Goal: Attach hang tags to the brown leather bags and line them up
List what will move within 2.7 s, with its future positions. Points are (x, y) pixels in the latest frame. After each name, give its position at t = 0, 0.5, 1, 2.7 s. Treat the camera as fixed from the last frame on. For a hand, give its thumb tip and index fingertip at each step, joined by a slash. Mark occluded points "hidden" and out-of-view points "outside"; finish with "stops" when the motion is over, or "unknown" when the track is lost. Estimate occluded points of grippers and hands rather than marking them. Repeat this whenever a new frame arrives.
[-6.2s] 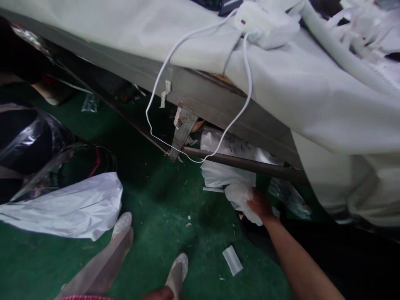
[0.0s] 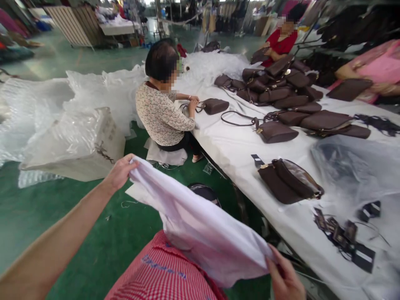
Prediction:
white cloth sheet: (200, 227) (245, 218) (205, 220) (158, 231)
left hand: (142, 163)/(138, 163) (176, 137)/(171, 136) (159, 198)/(161, 193) (103, 264)/(115, 247)
right hand: (264, 258)/(266, 247) (333, 281)/(328, 270) (246, 275)/(241, 268) (227, 243)/(216, 245)

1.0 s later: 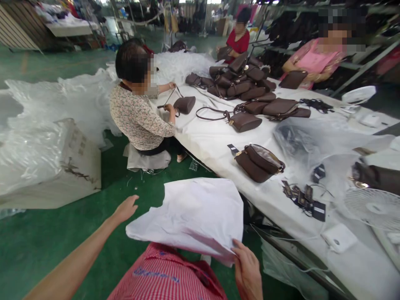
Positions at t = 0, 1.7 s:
white cloth sheet: (194, 217) (141, 241)
left hand: (143, 207)/(145, 201) (83, 296)/(96, 273)
right hand: (235, 257)/(231, 252) (205, 232)/(197, 237)

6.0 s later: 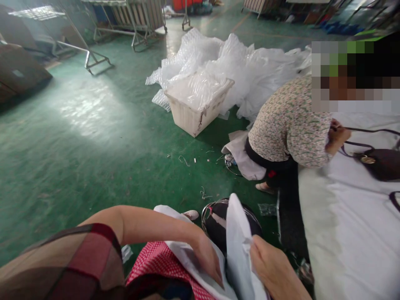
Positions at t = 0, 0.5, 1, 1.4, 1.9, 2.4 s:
white cloth sheet: (222, 254) (210, 241) (208, 248) (237, 226) (250, 253) (241, 234)

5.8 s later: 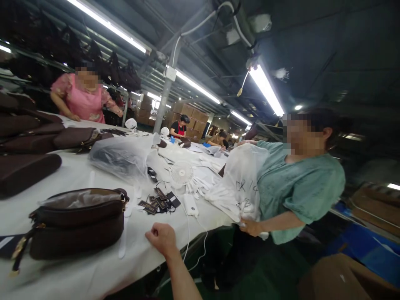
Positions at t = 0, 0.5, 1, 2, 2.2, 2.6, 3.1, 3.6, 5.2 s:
open brown leather handbag: (78, 225) (78, 225) (78, 225) (78, 225) (76, 233) (51, 246) (53, 228) (63, 223) (58, 225)
right hand: (150, 233)/(151, 236) (153, 230)/(155, 224) (163, 222)/(165, 215) (132, 218)/(144, 198) (109, 214)/(115, 196) (107, 218)/(109, 213) (72, 188)/(77, 177) (90, 178)/(94, 168) (55, 192)/(67, 191)

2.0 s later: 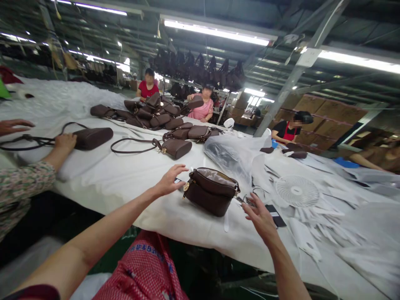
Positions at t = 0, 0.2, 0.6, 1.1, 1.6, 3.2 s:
open brown leather handbag: (211, 192) (211, 193) (206, 194) (205, 184) stops
left hand: (184, 184)/(188, 173) (200, 182)/(204, 176) (193, 188)/(197, 186) (192, 184)/(196, 167) (200, 171)/(203, 163) (219, 188)/(223, 189)
right hand: (242, 204)/(249, 193) (227, 191)/(229, 180) (232, 194)/(229, 191) (211, 164)/(209, 158) (222, 161)/(222, 155) (211, 164)/(212, 165)

